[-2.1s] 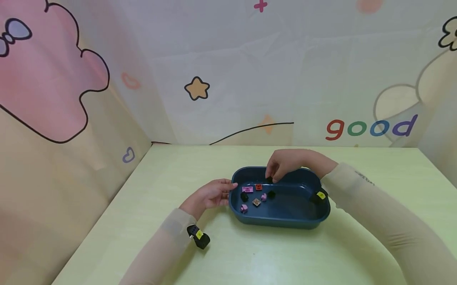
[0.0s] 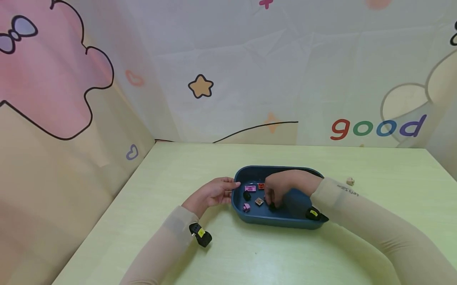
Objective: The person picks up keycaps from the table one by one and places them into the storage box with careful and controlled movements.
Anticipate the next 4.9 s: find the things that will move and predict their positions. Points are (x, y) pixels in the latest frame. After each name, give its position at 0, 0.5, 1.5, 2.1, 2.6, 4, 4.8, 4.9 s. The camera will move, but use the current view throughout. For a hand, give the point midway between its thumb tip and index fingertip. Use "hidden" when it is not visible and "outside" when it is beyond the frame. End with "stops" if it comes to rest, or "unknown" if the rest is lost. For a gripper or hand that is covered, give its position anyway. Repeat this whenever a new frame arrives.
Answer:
right hand: (272, 202) (273, 187) (329, 167) (349, 176) (350, 180) (341, 177) stops

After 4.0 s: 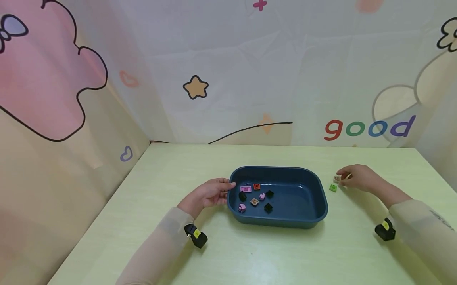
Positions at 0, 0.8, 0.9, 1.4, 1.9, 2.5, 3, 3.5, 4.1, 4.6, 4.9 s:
beige keycap: (338, 179) (338, 179) (339, 176) (332, 162) (303, 161) (281, 161) (269, 172) (265, 180) (265, 184) stops
right hand: (335, 177) (334, 176) (335, 174) (327, 163) (301, 162) (280, 162) (269, 172) (265, 177) (264, 183) stops

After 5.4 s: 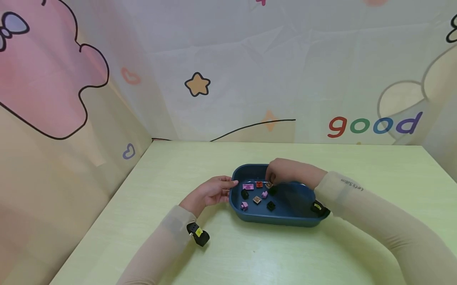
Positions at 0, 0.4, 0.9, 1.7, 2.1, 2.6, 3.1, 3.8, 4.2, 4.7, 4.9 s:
green keycap: (336, 186) (336, 186) (336, 186) (336, 186) (336, 186) (337, 186) (337, 185) (344, 170) (336, 161) (313, 159) (305, 160)
right hand: (269, 180) (272, 169) (297, 168) (344, 180) (342, 185) (334, 185) (333, 183) (339, 170) (331, 163) (309, 160) (302, 161)

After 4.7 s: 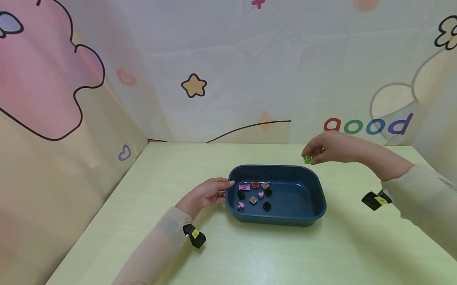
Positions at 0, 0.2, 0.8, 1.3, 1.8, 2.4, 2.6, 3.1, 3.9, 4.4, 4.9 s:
green keycap: (308, 159) (300, 160) (284, 164) (267, 176) (259, 189) (255, 195) (254, 197) (255, 203) stops
right hand: (304, 160) (297, 161) (282, 164) (267, 174) (258, 185) (254, 192) (253, 193) (254, 199) (253, 201) (254, 202) (254, 195)

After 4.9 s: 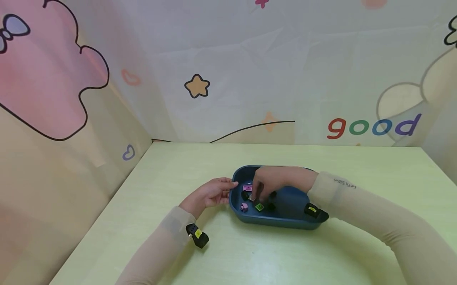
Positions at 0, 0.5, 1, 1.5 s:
right hand: (257, 196) (267, 181) (285, 186) unknown

